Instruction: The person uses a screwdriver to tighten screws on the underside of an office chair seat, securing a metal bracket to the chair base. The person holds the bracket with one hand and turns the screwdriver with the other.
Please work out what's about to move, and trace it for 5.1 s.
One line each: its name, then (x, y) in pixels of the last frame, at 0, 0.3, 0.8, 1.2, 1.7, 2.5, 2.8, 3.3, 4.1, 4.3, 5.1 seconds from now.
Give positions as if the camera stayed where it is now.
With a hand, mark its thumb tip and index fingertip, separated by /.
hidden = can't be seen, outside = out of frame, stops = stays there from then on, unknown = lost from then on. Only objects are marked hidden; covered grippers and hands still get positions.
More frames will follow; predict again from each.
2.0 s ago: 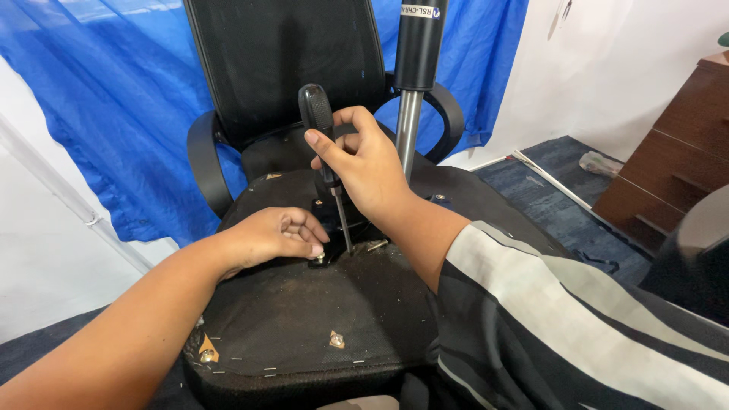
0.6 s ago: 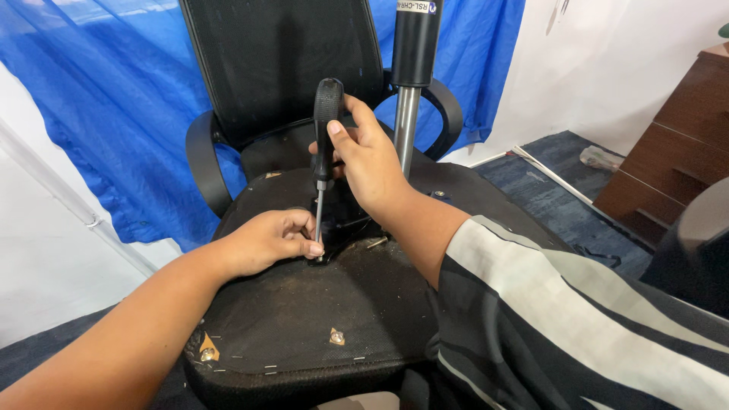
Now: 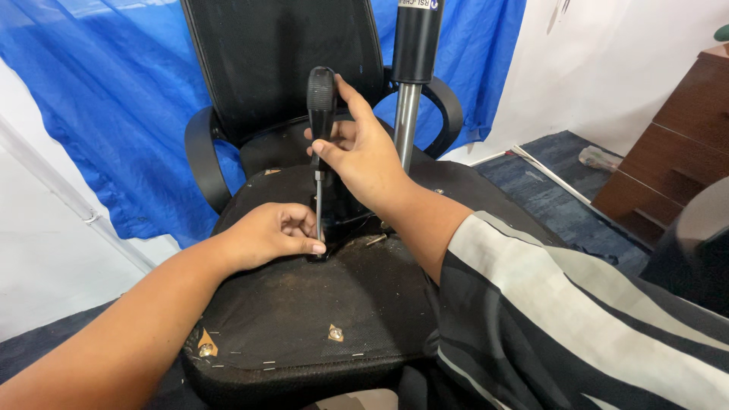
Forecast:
black-handled screwdriver: (319, 159) (318, 158) (314, 157) (300, 160) (318, 157) (311, 161) (311, 158) (310, 157) (306, 156) (318, 157) (309, 158)
right hand: (316, 142)/(337, 74) (298, 153)/(321, 97) (298, 153)/(321, 105) (293, 160)/(303, 109) (303, 150)/(334, 102) (296, 156)/(321, 103) (295, 155)/(321, 102) (292, 153)/(321, 98) (287, 166)/(300, 142) (292, 154)/(305, 142) (301, 144)/(305, 134)

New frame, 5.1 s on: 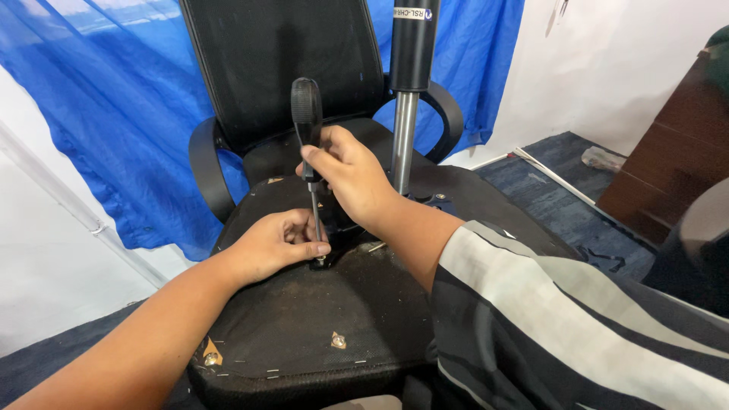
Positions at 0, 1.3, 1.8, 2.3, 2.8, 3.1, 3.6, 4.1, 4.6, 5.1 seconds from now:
left hand: (328, 249)/(325, 243) (327, 257)/(331, 247) (309, 199)/(308, 189) (304, 187)/(304, 176) (296, 185)/(298, 172) (296, 186)/(287, 168) (306, 193)/(295, 163) (305, 191)/(295, 165) (307, 189)/(298, 166) (302, 187)/(290, 159)
right hand: (303, 155)/(307, 145) (300, 157)/(307, 153) (296, 165)/(313, 153) (295, 164)/(309, 173) (297, 169)/(311, 166) (309, 162)/(315, 162) (294, 177)/(302, 150) (310, 166)/(306, 150) stops

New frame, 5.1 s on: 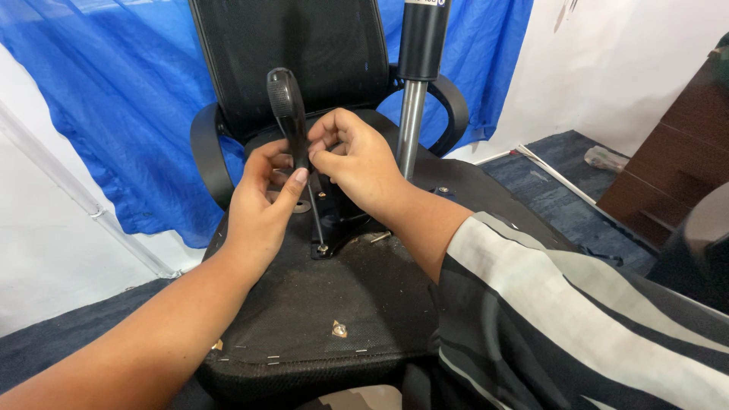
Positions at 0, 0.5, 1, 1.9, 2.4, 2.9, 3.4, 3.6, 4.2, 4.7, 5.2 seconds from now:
right hand: (311, 152)/(311, 136) (302, 155)/(315, 132) (296, 160)/(311, 134) (298, 153)/(307, 145) (305, 145)/(302, 133) (310, 147)/(306, 134) (294, 154)/(307, 134) (294, 154)/(301, 139) (298, 152)/(304, 147) (303, 145)/(305, 144) (305, 148)/(309, 145)

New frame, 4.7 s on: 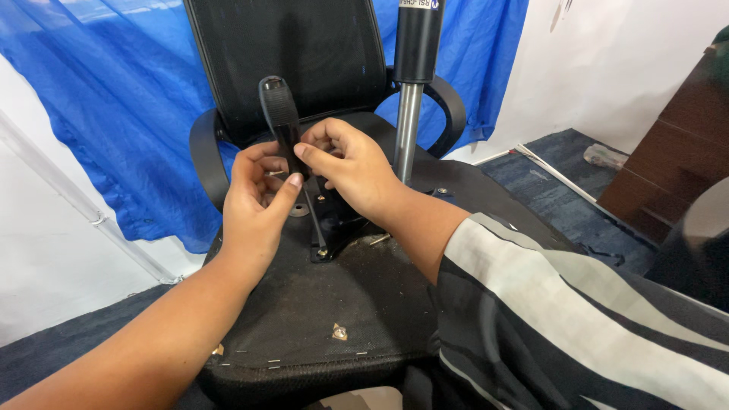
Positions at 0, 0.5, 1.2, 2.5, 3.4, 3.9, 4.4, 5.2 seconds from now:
left hand: (298, 181)/(280, 150) (301, 179)/(286, 155) (302, 179)/(284, 149) (293, 177)/(278, 142) (298, 175)/(273, 143) (297, 180)/(267, 139) (301, 183)/(277, 144) (295, 183)/(275, 140)
right hand: (299, 149)/(301, 148) (301, 152)/(305, 148) (300, 155)/(300, 146) (295, 160)/(298, 153) (299, 164)/(296, 162) (300, 162)/(299, 161) (296, 165)/(299, 158) (301, 156)/(303, 158)

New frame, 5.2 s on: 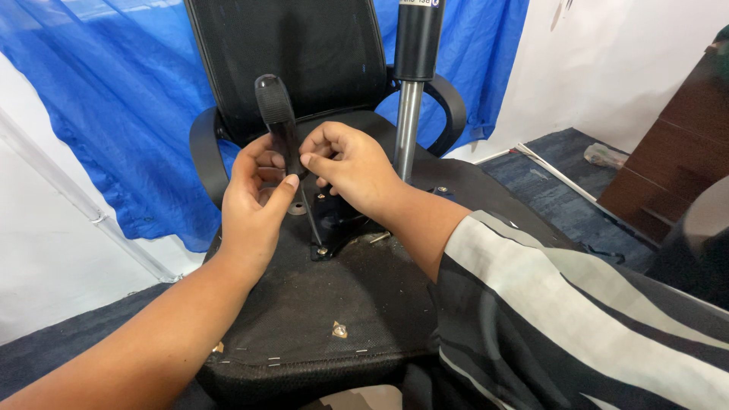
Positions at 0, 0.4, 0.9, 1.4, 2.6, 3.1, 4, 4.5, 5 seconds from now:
black-handled screwdriver: (293, 163) (291, 164) (295, 163) (302, 165) (300, 163) (300, 164) (308, 162) (315, 166) (326, 166)
left hand: (295, 182)/(276, 139) (298, 177)/(278, 144) (294, 178)/(282, 152) (313, 187)/(303, 161) (298, 181)/(290, 155) (302, 180)/(298, 155) (293, 185)/(293, 159) (317, 233)/(316, 228) (316, 220)/(324, 219)
right hand: (301, 155)/(303, 156) (297, 159)/(300, 157) (300, 153)/(296, 134) (300, 156)/(310, 146) (300, 159)/(297, 141) (299, 159)/(302, 144) (302, 152)/(300, 143) (290, 169)/(310, 146) (293, 169)/(315, 148)

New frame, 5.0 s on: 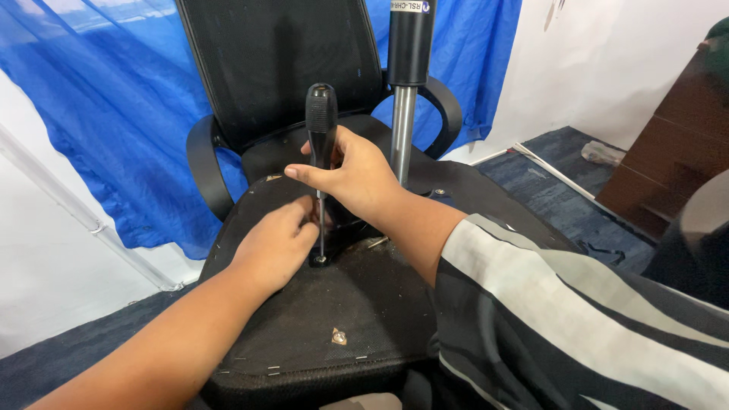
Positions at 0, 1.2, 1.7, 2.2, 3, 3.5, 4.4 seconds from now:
black-handled screwdriver: (321, 171) (318, 172) (317, 170) (308, 170) (310, 170) (308, 170) (299, 171)
left hand: (314, 225)/(321, 224) (329, 254)/(333, 247) (326, 257)/(333, 244) (328, 227)/(326, 223) (330, 256)/(333, 248) (325, 259)/(333, 246) (324, 261)/(335, 247)
right hand: (288, 175)/(310, 153) (297, 170)/(316, 151) (309, 155)/(310, 144) (303, 162)/(301, 136) (308, 162)/(308, 127) (303, 165)/(310, 131) (287, 174)/(301, 142)

